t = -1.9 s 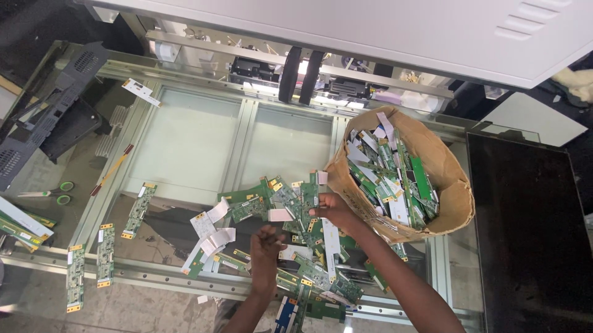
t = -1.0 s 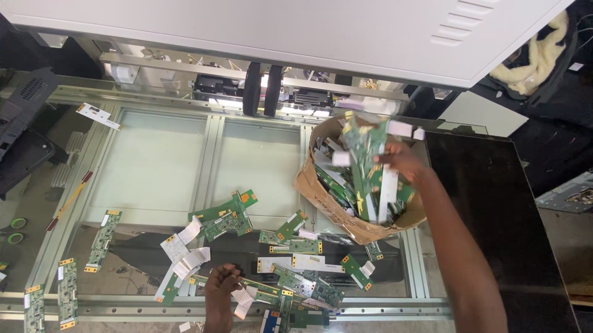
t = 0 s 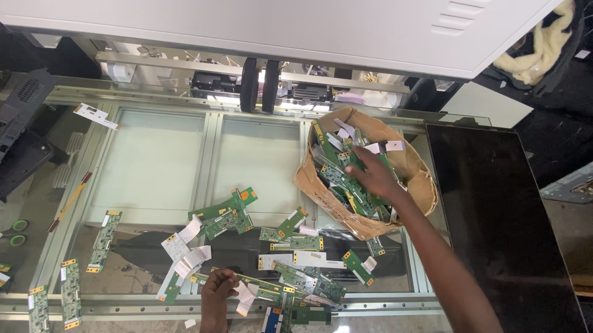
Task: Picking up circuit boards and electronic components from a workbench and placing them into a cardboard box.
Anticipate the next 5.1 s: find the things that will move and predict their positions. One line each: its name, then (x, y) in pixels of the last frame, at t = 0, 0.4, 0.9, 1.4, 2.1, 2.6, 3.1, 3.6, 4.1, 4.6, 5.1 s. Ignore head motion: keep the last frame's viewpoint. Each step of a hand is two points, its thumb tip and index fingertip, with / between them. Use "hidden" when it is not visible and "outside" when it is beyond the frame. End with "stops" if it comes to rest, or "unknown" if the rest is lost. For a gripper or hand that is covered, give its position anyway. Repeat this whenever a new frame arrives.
bunch of green and white circuit boards: (352, 176) (345, 170) (363, 167) (359, 174) (359, 174) (359, 174) (359, 174) hidden hidden hidden hidden
small green board with short white ribbon: (359, 268) (359, 268) (359, 268) (359, 268) (357, 264) (365, 257) (366, 273) (385, 187) stops
blue circuit board: (272, 320) (272, 320) (272, 320) (272, 320) (271, 317) (265, 311) (254, 318) (358, 189) (373, 161) stops
stack of green circuit boards: (308, 283) (308, 283) (308, 283) (308, 283) (308, 283) (308, 283) (308, 283) (308, 283) (291, 281) (296, 289) (286, 291)
left hand: (230, 277)/(231, 274) (223, 280)/(223, 275) (223, 279)/(223, 276) (230, 290)/(235, 285) outside/(259, 320) (258, 328)/(249, 309) (251, 325)/(247, 314) (340, 222)/(333, 195) (198, 289)/(198, 283) (284, 328)/(271, 315) (271, 320)/(262, 305)
right hand: (349, 171)/(350, 150) (344, 196)/(339, 167) (357, 170)/(372, 177) (360, 200)/(359, 188) (363, 276)/(370, 264) (365, 254)/(380, 257) (376, 267)/(377, 266) (398, 229)/(396, 215) (297, 288)/(304, 258) (306, 291)/(322, 273) (301, 294)/(313, 281)

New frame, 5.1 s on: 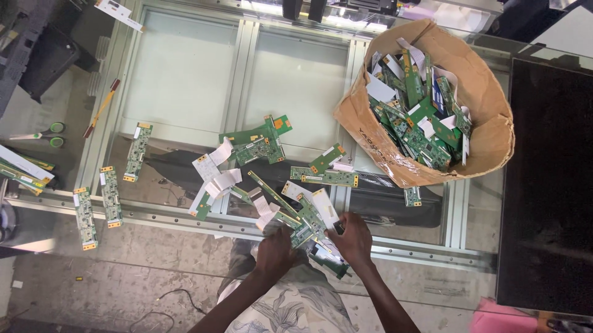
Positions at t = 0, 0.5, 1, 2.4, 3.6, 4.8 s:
bunch of long circuit boards with ribbon cables: (292, 211) (294, 215) (303, 214) (284, 225) stops
stack of green circuit boards: (310, 227) (313, 229) (311, 230) (250, 220) (245, 250) (237, 244)
dark green circuit board: (329, 261) (322, 269) (313, 276) stops
left hand: (294, 251)/(286, 236) (297, 245)/(287, 249) (294, 233)/(299, 217) (247, 213)/(263, 204) (243, 240)/(248, 230) (239, 232)/(242, 224)
right hand: (326, 232)/(340, 222) (323, 236)/(339, 236) (328, 225)/(328, 212) (325, 246)/(325, 233) (323, 238)/(329, 232) (298, 246)/(299, 228)

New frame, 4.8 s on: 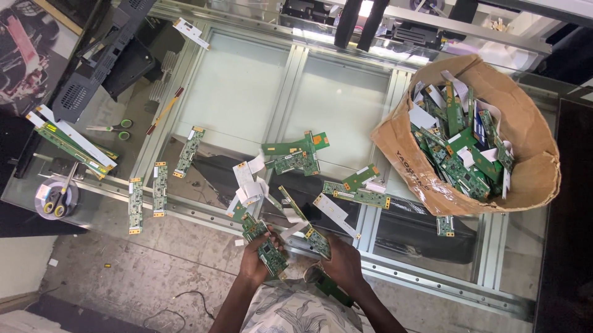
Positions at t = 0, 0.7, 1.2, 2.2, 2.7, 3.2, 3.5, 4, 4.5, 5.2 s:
bunch of long circuit boards with ribbon cables: (310, 233) (332, 224) (483, 153) (468, 136) (468, 136) (468, 136) (468, 136) (468, 136) (468, 136) hidden
stack of green circuit boards: (264, 248) (300, 229) (418, 151) (431, 130) stops
white circuit board with wide ribbon cables: (248, 182) (248, 182) (248, 182) (248, 182) (250, 174) (247, 179) (248, 186) (314, 194) (246, 234) (259, 253)
green circuit board with gold tabs: (238, 209) (238, 209) (238, 209) (238, 209) (241, 208) (244, 208) (248, 218) (263, 227) (267, 216) (267, 221)
pair of green circuit boards: (358, 188) (358, 188) (358, 188) (358, 188) (358, 188) (358, 188) (358, 188) (358, 188) (358, 188) (346, 183)
left hand: (270, 235)/(272, 229) (316, 224)/(313, 224) (453, 144)/(454, 137) (441, 134)/(428, 133) (257, 200)/(251, 189) (239, 209)/(235, 196) (230, 206)/(231, 196) (258, 206)/(262, 197) (237, 218)/(264, 208) (268, 236)/(251, 228)
right hand: (323, 258)/(326, 240) (355, 261)/(356, 248) (500, 213)/(497, 200) (503, 163)/(519, 145) (344, 222)/(342, 212) (270, 177)/(265, 156) (272, 182)/(273, 167) (319, 188)/(319, 175) (310, 214)/(308, 204) (357, 206)/(357, 193)

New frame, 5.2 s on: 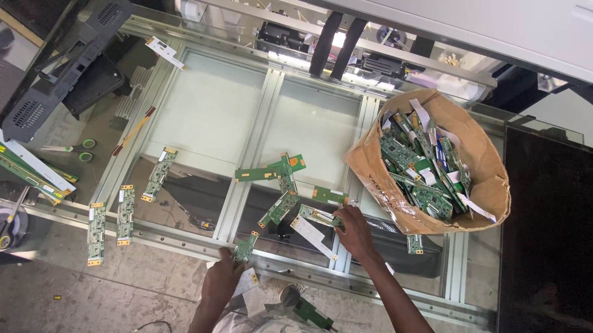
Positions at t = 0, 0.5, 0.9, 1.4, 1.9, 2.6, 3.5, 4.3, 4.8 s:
green circuit board with gold tabs: (246, 248) (245, 248) (244, 251) (245, 251) (247, 253) (247, 250) (215, 255) (219, 257) (240, 252)
pair of green circuit boards: (324, 207) (314, 200) (326, 203) (409, 167) (407, 146) (407, 146) hidden hidden hidden
green circuit board with orange sticker: (290, 165) (290, 165) (290, 165) (290, 165) (290, 165) (290, 165) (296, 170) (295, 185) (420, 144)
long plain green circuit board: (256, 173) (256, 173) (256, 173) (256, 173) (256, 173) (256, 173) (256, 173) (261, 191) (260, 193)
green circuit board with chips: (277, 210) (277, 210) (277, 210) (277, 210) (277, 210) (278, 219) (284, 185) (304, 193) (317, 198)
left hand: (246, 264)/(228, 256) (240, 266)/(228, 257) (239, 267)/(226, 256) (239, 265)/(225, 264) (244, 268)/(223, 250) (245, 261)/(234, 267) (217, 251)/(216, 256) (218, 252)/(222, 252) unknown
right hand: (335, 230)/(335, 217) (331, 210)/(332, 194) (332, 207)/(335, 199) (412, 166)/(418, 158) (431, 164)/(432, 155) (286, 230)/(277, 220) (272, 186)/(268, 160) (282, 188)/(284, 187) (443, 136)/(441, 138)

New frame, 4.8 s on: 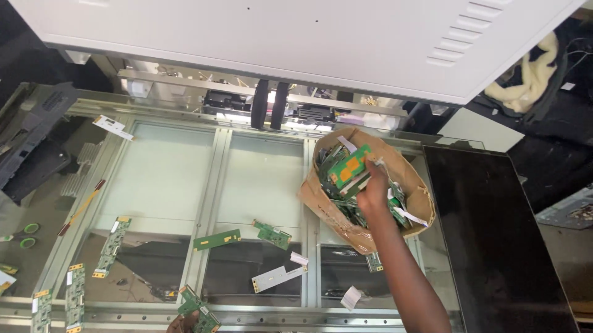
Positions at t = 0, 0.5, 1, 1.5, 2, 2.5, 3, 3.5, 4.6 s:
white circuit board with wide ribbon cables: hidden hidden (241, 320) (286, 290) (386, 173) stops
green circuit board with gold tabs: (207, 308) (230, 296) (356, 203) (371, 214) hidden hidden hidden hidden hidden
green circuit board with orange sticker: (350, 170) (373, 174) (373, 174) hidden hidden hidden hidden hidden hidden
long plain green circuit board: (217, 240) (217, 240) (217, 240) (217, 240) (219, 237) (225, 245) (255, 273) (273, 285) (297, 296)
green circuit board with chips: (272, 234) (272, 234) (272, 234) (272, 234) (272, 234) (267, 236) (300, 255) (348, 264) (423, 207)
flat white circuit board strip: (278, 277) (278, 277) (278, 277) (278, 277) (278, 277) (278, 277) (287, 273) hidden (290, 292)
right hand: (365, 161)/(364, 162) (376, 209)/(377, 206) (359, 220)/(356, 211) (292, 290)/(290, 286) (325, 235)/(319, 224) (273, 246)/(279, 234) (302, 265)/(305, 253) (344, 277)/(345, 266) (402, 217)/(396, 214)

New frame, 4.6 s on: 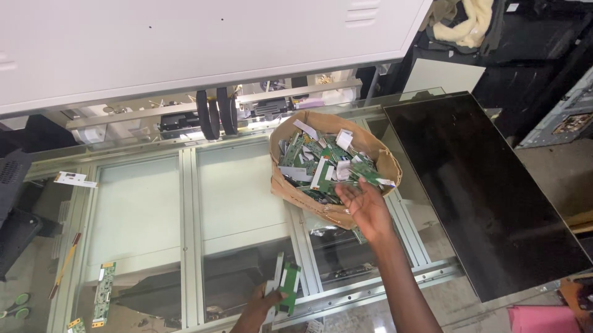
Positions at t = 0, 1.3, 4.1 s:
long plain green circuit board: (289, 287) (328, 145) hidden
left hand: (285, 289)/(283, 283) (306, 229)/(311, 206) outside
right hand: (359, 183)/(356, 181) (362, 234)/(373, 225) (248, 315)/(239, 297)

